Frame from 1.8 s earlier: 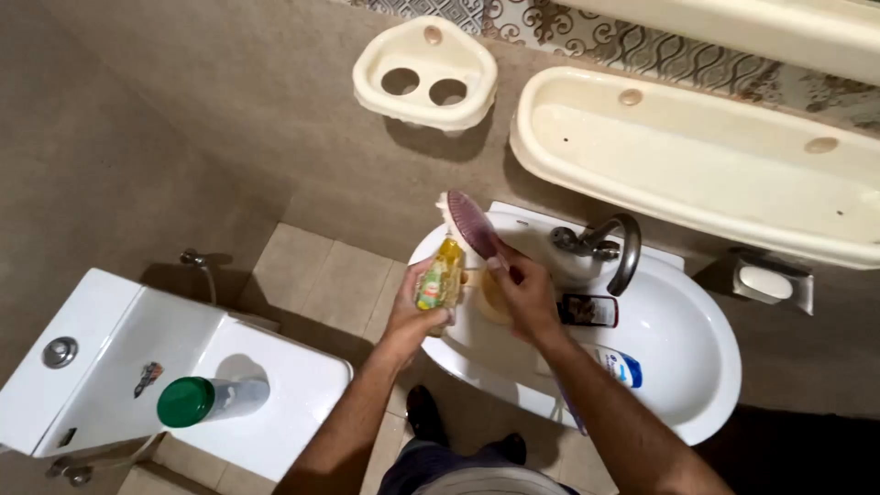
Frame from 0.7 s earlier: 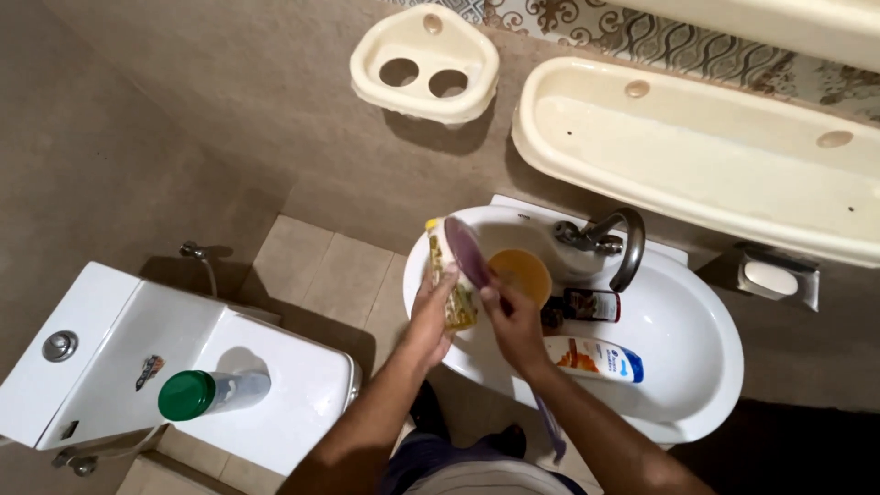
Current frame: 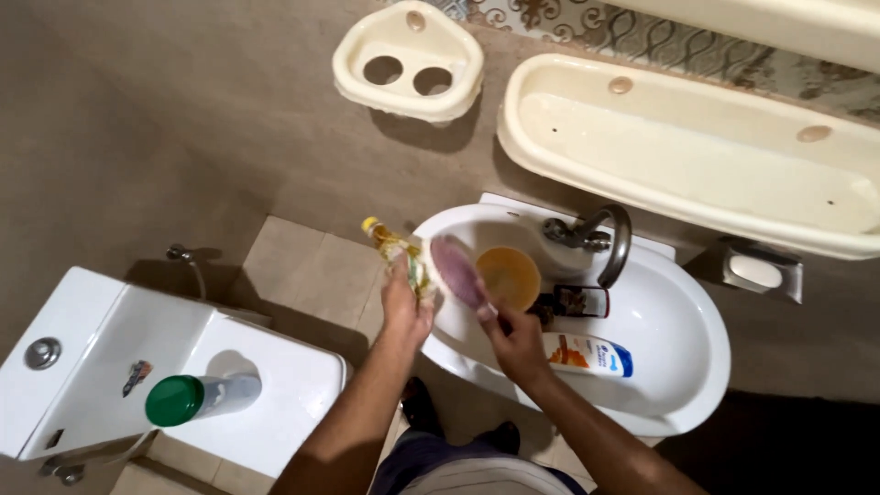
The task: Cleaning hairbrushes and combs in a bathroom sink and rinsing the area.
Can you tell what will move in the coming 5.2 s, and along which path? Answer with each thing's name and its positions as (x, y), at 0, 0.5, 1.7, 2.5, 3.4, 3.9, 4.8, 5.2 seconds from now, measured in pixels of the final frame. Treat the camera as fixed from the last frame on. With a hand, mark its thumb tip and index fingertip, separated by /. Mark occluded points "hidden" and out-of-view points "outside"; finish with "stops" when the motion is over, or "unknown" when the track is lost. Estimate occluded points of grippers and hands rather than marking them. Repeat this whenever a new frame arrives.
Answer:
purple long-handled scrub brush: (458, 272) (471, 244) (456, 256) (463, 299) (581, 353) (640, 385) (582, 347) (474, 263)
small yellow bottle: (401, 257) (450, 275) (449, 299) (425, 281) (524, 330) (584, 317) stops
pink comb: hidden hidden hidden hidden hidden (501, 319) (516, 335) (416, 315)
left hand: (398, 254)/(415, 252) (435, 274)/(437, 259) (432, 256)/(462, 266) (425, 260)/(409, 255) (533, 338)/(510, 304) (552, 312)/(551, 306) (491, 352)/(493, 338) (415, 319)/(415, 302)
right hand: (479, 312)/(481, 282) (496, 282)/(492, 262) (480, 289)/(472, 271) (491, 344)/(492, 310) (604, 386)/(604, 372) (658, 426)/(656, 406) (604, 386)/(604, 363) (495, 284)/(492, 277)

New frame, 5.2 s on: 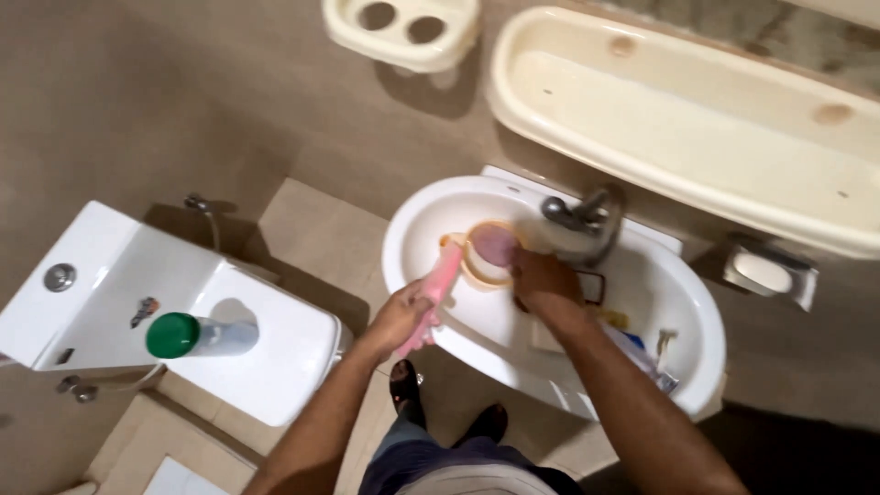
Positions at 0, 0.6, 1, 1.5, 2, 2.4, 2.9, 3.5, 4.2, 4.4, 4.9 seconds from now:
purple long-handled scrub brush: (495, 247) (509, 272) (488, 277) (457, 251) (449, 272) (451, 233) (439, 239) (449, 249) (449, 271) (447, 247) (443, 241)
pink comb: (432, 294) (431, 275) (435, 232) (433, 186) (401, 190) (426, 214) (412, 197) (430, 222) (407, 204) (430, 223) (411, 189)
left hand: (430, 298)/(432, 281) (415, 268)/(437, 261) (423, 233)/(453, 243) (420, 203)/(457, 196) (387, 181)/(420, 168) (421, 205)/(459, 199) (390, 191)/(449, 190) (401, 210)/(448, 212) (388, 196)/(432, 193) (410, 214)/(460, 220) (393, 178)/(448, 179)
right hand: (514, 270)/(512, 263) (520, 280)/(532, 279) (509, 324)/(511, 293) (478, 294)/(484, 275) (470, 317)/(476, 286) (470, 273)/(478, 245) (459, 285)/(465, 267) (465, 297)/(472, 268) (466, 314)/(473, 284) (466, 297)/(475, 270) (463, 286)/(470, 260)

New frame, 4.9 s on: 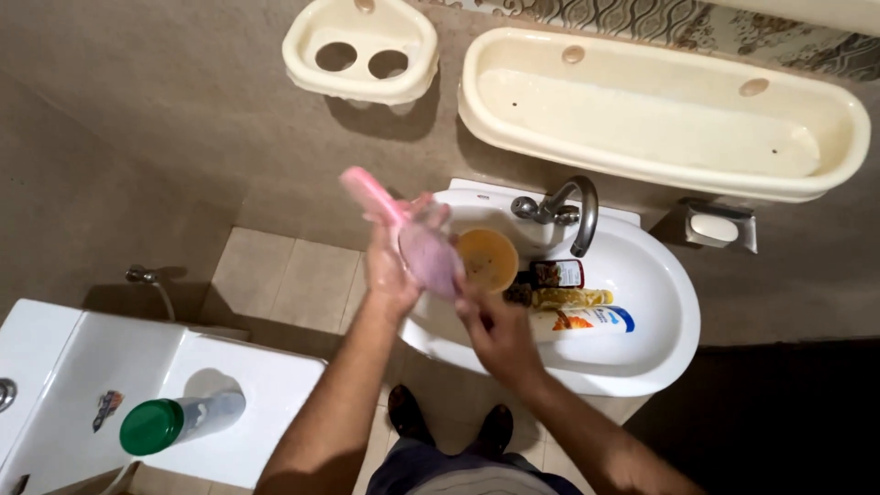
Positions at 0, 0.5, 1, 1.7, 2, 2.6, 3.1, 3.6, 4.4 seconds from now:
purple long-handled scrub brush: (430, 260) (446, 291) (464, 262) (448, 256) (455, 230) (449, 262) (435, 224) (422, 224) (425, 288)
pink comb: (388, 214) (386, 230) (454, 277) (442, 274) (449, 289) (440, 275) (448, 287) (428, 278) (382, 240)
left hand: (368, 206)/(423, 198) (371, 227)/(416, 213) (431, 257)/(465, 277) (417, 250)/(459, 278) (416, 255)/(458, 293) (414, 261)/(460, 268) (414, 263)/(456, 286) (393, 256)/(439, 276) (351, 238)/(396, 231)
right hand: (461, 301)/(460, 274) (473, 327)/(471, 297) (482, 308)/(484, 278) (478, 292)/(479, 261) (484, 272)/(485, 235) (471, 304)/(472, 275) (460, 273)/(462, 244) (447, 273)/(452, 245) (447, 333)/(449, 298)

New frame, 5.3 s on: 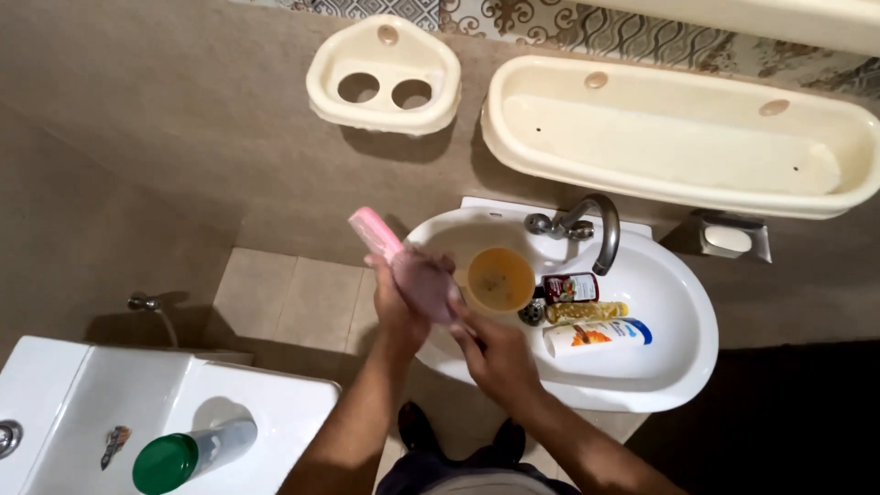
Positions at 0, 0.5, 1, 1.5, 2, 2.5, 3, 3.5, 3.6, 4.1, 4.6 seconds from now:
purple long-handled scrub brush: (425, 286) (427, 299) (452, 306) (433, 275) (439, 294) (454, 310) (467, 321) (464, 320) (448, 295) (515, 304) (481, 268)
pink comb: (392, 253) (381, 253) (386, 256) (395, 261) (397, 260) (389, 262) (385, 264) (384, 260) (404, 264) (400, 268) (440, 324)
left hand: (360, 255)/(416, 247) (351, 251)/(406, 243) (373, 249)/(403, 247) (389, 247)/(432, 230) (377, 242)/(429, 230) (372, 245)/(423, 230) (369, 244)/(418, 228) (372, 242)/(420, 227) (393, 247)/(442, 236) (383, 242)/(408, 243) (463, 300)/(468, 291)
right hand: (457, 336)/(454, 302) (459, 342)/(461, 336) (474, 351)/(472, 323) (459, 320)/(462, 290) (468, 336)/(468, 304) (487, 350)/(483, 313) (494, 360)/(489, 325) (490, 362)/(488, 321) (476, 345)/(475, 306) (533, 354)/(535, 323) (503, 310)/(510, 279)

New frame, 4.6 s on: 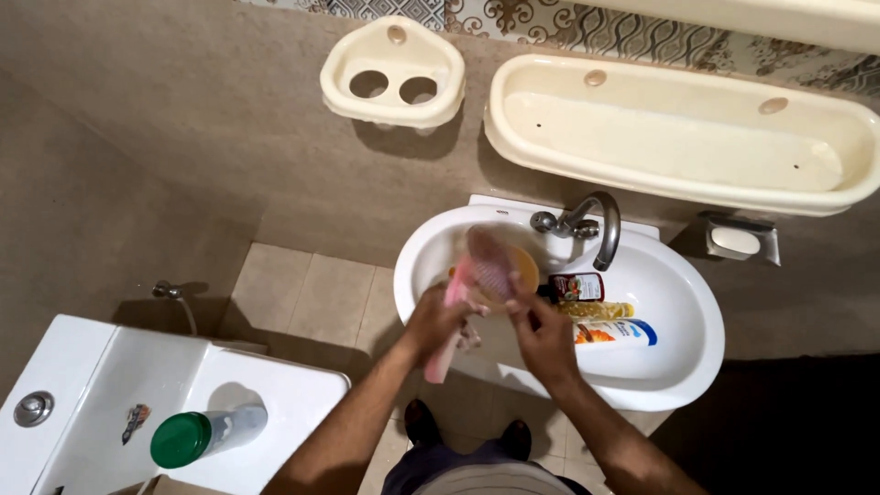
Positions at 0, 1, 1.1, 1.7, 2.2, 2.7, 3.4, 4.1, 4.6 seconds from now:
purple long-handled scrub brush: (491, 264) (502, 282) (505, 278) (522, 278) (478, 263) (459, 281) (459, 233) (433, 276) (445, 263)
pink comb: (450, 319) (438, 292) (438, 292) (436, 280) (457, 275) (439, 265) (444, 282) (426, 258) (432, 261)
left hand: (472, 296)/(477, 287) (433, 282)/(442, 271) (426, 282)/(443, 269) (438, 295)/(438, 266) (455, 289)/(460, 276) (434, 277)/(445, 267) (423, 285)/(444, 277) (418, 273)/(430, 264) (425, 270)/(426, 260)
right hand: (511, 306)/(520, 275) (514, 282)/(521, 277) (507, 294)/(520, 283) (545, 306)/(544, 290) (507, 304)/(515, 308) (484, 322)/(485, 302) (487, 275)/(489, 258) (465, 312)/(464, 283) (469, 302)/(469, 275)

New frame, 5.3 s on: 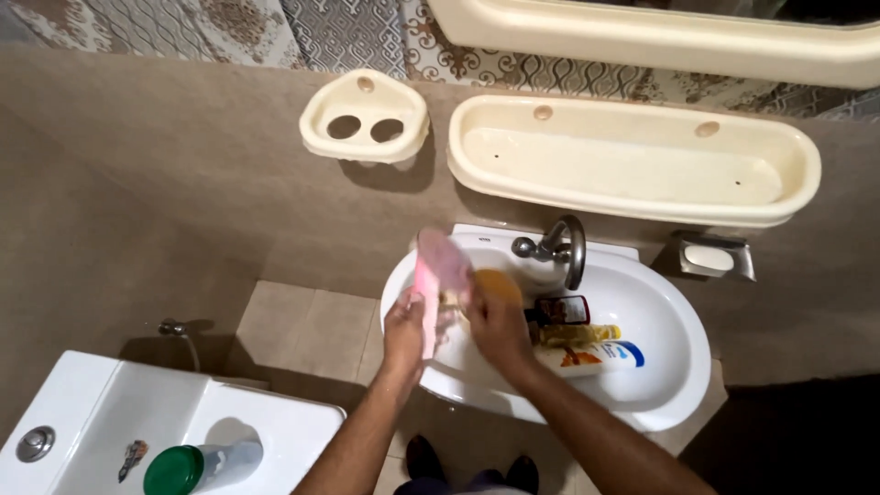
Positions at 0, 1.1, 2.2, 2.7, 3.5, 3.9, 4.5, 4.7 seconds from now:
purple long-handled scrub brush: (444, 263) (438, 326) (449, 253) (439, 282) (449, 257) (473, 306) (509, 331) (525, 336)
pink comb: (428, 296) (382, 259) (441, 299) (428, 290) (441, 300) (442, 297) (462, 287) (480, 292)
left hand: (419, 297)/(425, 283) (379, 270)/(399, 259) (411, 282)/(449, 317) (400, 279)/(441, 311) (422, 282)/(450, 305) (438, 286)/(446, 285) (473, 284)/(486, 274) (477, 299)/(500, 301)
right hand: (466, 290)/(467, 286) (469, 358)/(461, 332) (471, 299)/(474, 272) (467, 316)/(474, 312) (472, 299)/(476, 279) (488, 355)/(489, 332) (534, 381)/(534, 352) (547, 381)/(546, 353)

